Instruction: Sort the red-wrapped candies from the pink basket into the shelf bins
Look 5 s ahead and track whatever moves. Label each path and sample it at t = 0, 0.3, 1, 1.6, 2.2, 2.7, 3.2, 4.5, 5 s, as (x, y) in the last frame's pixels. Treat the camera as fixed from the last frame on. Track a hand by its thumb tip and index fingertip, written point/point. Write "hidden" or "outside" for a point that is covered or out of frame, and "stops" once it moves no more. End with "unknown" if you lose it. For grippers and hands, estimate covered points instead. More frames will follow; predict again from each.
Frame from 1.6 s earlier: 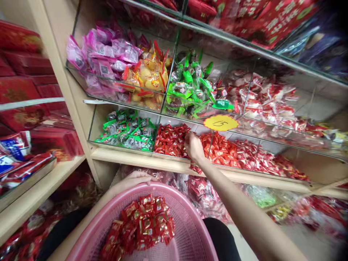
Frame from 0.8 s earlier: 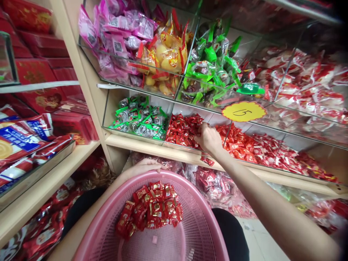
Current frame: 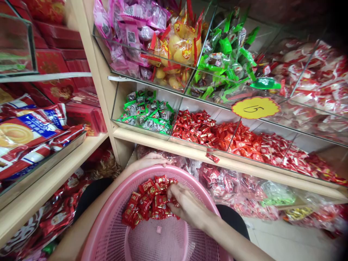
pink plastic basket: (157, 219) (157, 218) (159, 212) (159, 205) (160, 211) (159, 209) (161, 202) (160, 208) (161, 208)
red-wrapped candy: hidden hidden hidden hidden hidden (211, 136) (210, 155) (169, 175) (165, 175)
right hand: (174, 204)/(171, 201) (172, 204)/(169, 202) (175, 191)/(175, 190) (196, 127)/(198, 124) (192, 128)/(196, 122) (208, 134)/(217, 133) (212, 156)/(210, 151) (177, 180)/(171, 178) (172, 179)/(167, 177)

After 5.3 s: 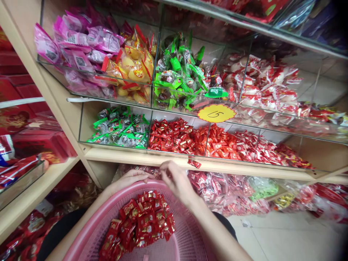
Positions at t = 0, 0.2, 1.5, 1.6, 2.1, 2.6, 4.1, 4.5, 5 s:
pink plastic basket: (142, 232) (142, 232) (141, 241) (141, 242) (141, 243) (141, 242) (141, 245) (139, 246) (140, 250)
red-wrapped candy: hidden hidden (166, 176) (159, 198) (151, 200) (151, 201) hidden hidden hidden
right hand: (164, 173)/(160, 172) (177, 150)/(176, 146) (176, 177)/(172, 163) (170, 197)/(165, 183) (157, 211)/(156, 198) (158, 208)/(156, 197) (160, 148)/(166, 143) (161, 149)/(166, 143) (173, 151)/(179, 143)

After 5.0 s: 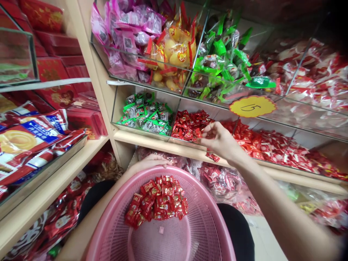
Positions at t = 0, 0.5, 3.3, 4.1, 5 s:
red-wrapped candy: (199, 135) (157, 184) hidden hidden hidden
right hand: (198, 139)/(206, 132) (162, 194)/(157, 190) (155, 204)/(154, 204) (136, 202)/(138, 202) (193, 140)/(192, 138)

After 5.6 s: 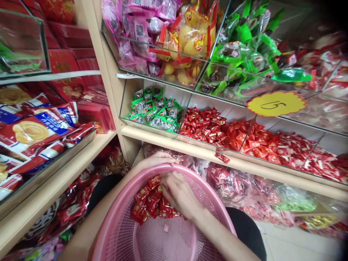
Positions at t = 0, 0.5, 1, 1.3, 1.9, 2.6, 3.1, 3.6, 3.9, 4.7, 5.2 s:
pink plastic basket: (165, 217) (165, 218) (163, 213) (166, 203) (169, 200) (169, 200) (166, 212) (164, 213) (164, 213) (165, 212) (164, 216)
red-wrapped candy: hidden hidden (179, 176) (204, 159) (225, 157) (247, 167) (161, 181) hidden hidden hidden hidden
red-wrapped candy: hidden hidden hidden hidden hidden hidden hidden hidden hidden (192, 126) (175, 164)
right hand: (166, 184)/(162, 185) (149, 187)/(145, 192) (170, 176)/(174, 175) (210, 159)/(214, 160) (221, 162)/(216, 161) (237, 163)/(232, 158) (164, 181)/(160, 181) (145, 186)/(141, 186) (146, 199)/(142, 199) (189, 129)/(195, 125) (183, 165)/(187, 164)

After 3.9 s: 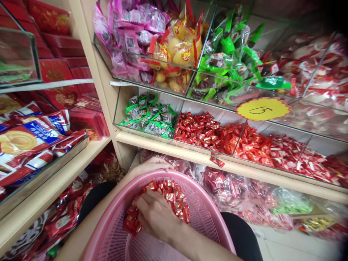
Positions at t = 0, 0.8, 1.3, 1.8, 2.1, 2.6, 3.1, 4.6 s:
red-wrapped candy: hidden (186, 131) (168, 171) (151, 192) (152, 192) hidden hidden hidden
right hand: (139, 208)/(135, 208) (183, 135)/(189, 131) (176, 171)/(180, 170) (155, 204)/(152, 201) (158, 197)/(153, 195) (165, 178)/(163, 178) (182, 137)/(184, 135) (167, 181)/(168, 179)

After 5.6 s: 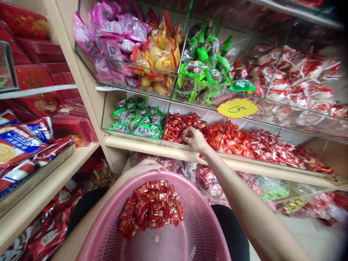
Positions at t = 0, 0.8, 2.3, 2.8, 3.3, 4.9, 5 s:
left hand: (161, 168)/(160, 174) (162, 168)/(160, 173) (161, 170)/(165, 169) (162, 168)/(163, 172) (162, 169)/(166, 169) (162, 168)/(165, 170) (162, 167)/(163, 172)
right hand: (184, 139)/(183, 135) (185, 139)/(182, 132) (172, 190)/(177, 185) (172, 190)/(175, 187) (169, 193)/(163, 185) (173, 183)/(164, 172) (180, 165)/(173, 157)

